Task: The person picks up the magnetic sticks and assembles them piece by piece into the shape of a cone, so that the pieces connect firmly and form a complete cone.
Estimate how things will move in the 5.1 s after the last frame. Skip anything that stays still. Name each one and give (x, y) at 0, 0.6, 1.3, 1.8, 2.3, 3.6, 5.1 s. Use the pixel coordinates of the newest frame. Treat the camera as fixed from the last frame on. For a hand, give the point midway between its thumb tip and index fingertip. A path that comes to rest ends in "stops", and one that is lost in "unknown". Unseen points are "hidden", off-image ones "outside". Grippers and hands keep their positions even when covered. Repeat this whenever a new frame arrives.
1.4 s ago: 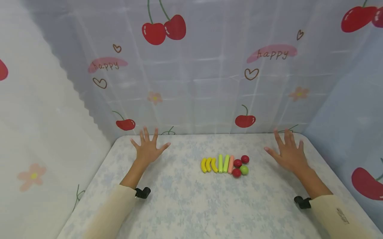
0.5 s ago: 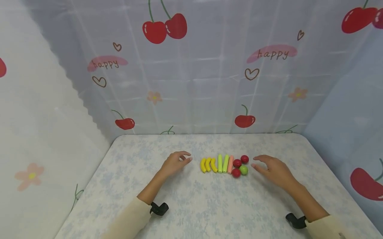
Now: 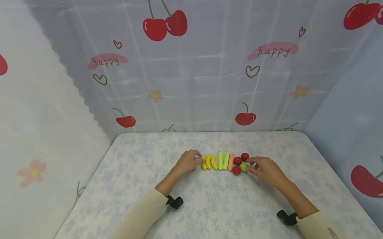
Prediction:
yellow curved magnetic stick: (203, 163) (204, 163) (199, 165) (200, 173) (201, 183) (204, 197) (202, 198)
green magnetic ball: (244, 167) (243, 166) (246, 168) (241, 170) (228, 176) (210, 183) (208, 184)
left hand: (205, 159) (204, 162) (202, 163) (205, 170) (207, 179) (209, 191) (208, 192)
right hand: (248, 167) (245, 169) (247, 169) (243, 172) (230, 178) (212, 184) (216, 162)

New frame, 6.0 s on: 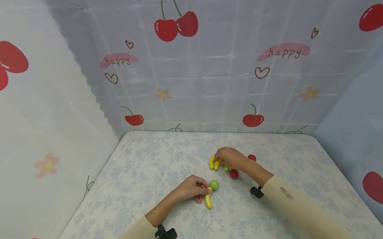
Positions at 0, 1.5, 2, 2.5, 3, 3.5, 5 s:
yellow curved magnetic stick: (208, 199) (209, 194) (209, 195) (213, 202) (214, 206) stops
yellow curved magnetic stick: (217, 163) (223, 171) (222, 174) (219, 176) (214, 179) (212, 183) (211, 182)
green magnetic ball: (214, 185) (211, 179) (211, 179) (210, 185) (208, 191) (207, 195) (206, 195)
right hand: (219, 164) (225, 174) (224, 175) (222, 177) (218, 179) (215, 182) (233, 175)

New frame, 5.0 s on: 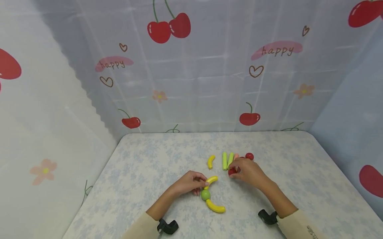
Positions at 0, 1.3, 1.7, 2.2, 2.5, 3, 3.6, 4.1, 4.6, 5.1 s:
yellow curved magnetic stick: (210, 181) (210, 181) (210, 181) (210, 181) (209, 181) (209, 182) (205, 188) (203, 187) (201, 188) (200, 188)
red magnetic ball: (232, 172) (234, 172) (234, 172) (227, 174) (224, 177) (222, 178) (216, 180) (213, 180) (212, 180) (209, 179)
right hand: (231, 174) (232, 175) (232, 175) (227, 176) (224, 178) (222, 179) (215, 182) (214, 178) (217, 163) (212, 163)

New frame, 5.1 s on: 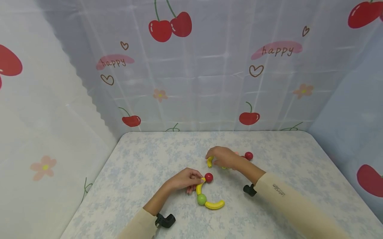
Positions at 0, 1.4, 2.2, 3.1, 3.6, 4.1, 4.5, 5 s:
yellow curved magnetic stick: (215, 206) (217, 203) (218, 202) (224, 202) (224, 201) (224, 201) (227, 195) (228, 188)
yellow curved magnetic stick: (209, 161) (217, 164) (218, 174) (219, 175) (219, 176) (219, 176) (212, 173) (207, 175)
yellow curved magnetic stick: (199, 186) (199, 186) (199, 186) (202, 190) (202, 190) (202, 190) (204, 195) (209, 198)
green magnetic ball: (202, 199) (203, 199) (204, 198) (210, 201) (210, 201) (210, 201) (217, 201) (223, 199)
red magnetic ball: (208, 177) (206, 176) (206, 175) (206, 178) (206, 177) (205, 179) (202, 181) (201, 185)
left hand: (206, 182) (204, 182) (204, 182) (202, 180) (212, 168) (216, 175) (212, 174) (210, 175)
right hand: (212, 162) (217, 167) (218, 176) (223, 175) (228, 192) (223, 204) (226, 197) (227, 190)

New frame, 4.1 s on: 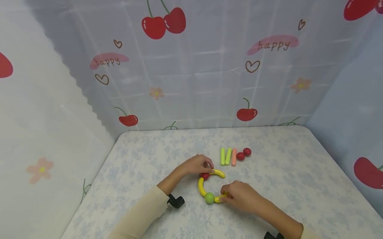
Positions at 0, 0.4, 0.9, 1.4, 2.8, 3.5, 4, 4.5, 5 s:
yellow curved magnetic stick: (223, 198) (226, 191) (227, 184) (226, 181) stops
yellow curved magnetic stick: (218, 173) (210, 170) (206, 172) (204, 173) (202, 177) stops
yellow curved magnetic stick: (201, 187) (204, 192) (208, 195) (209, 196) (212, 200) stops
green magnetic ball: (209, 198) (217, 197) (222, 195) stops
red magnetic ball: (204, 176) (201, 178) (200, 182) (200, 185) (201, 189) stops
red magnetic ball: (247, 152) (247, 152) (247, 152) (247, 152) (247, 152) (248, 152) (249, 152) (245, 147) (238, 149)
left hand: (215, 171) (211, 171) (208, 172) (208, 173) stops
right hand: (222, 200) (225, 194) (226, 186) (225, 184) (247, 150) (247, 153) (248, 154) (245, 148) (238, 150)

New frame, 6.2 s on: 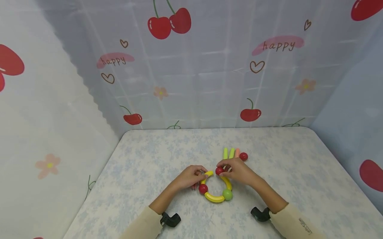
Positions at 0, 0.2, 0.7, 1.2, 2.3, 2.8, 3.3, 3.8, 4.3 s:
right hand: (220, 172) (219, 173) (220, 175) (225, 179) (229, 158) (229, 154) (226, 155) (226, 155) (224, 154)

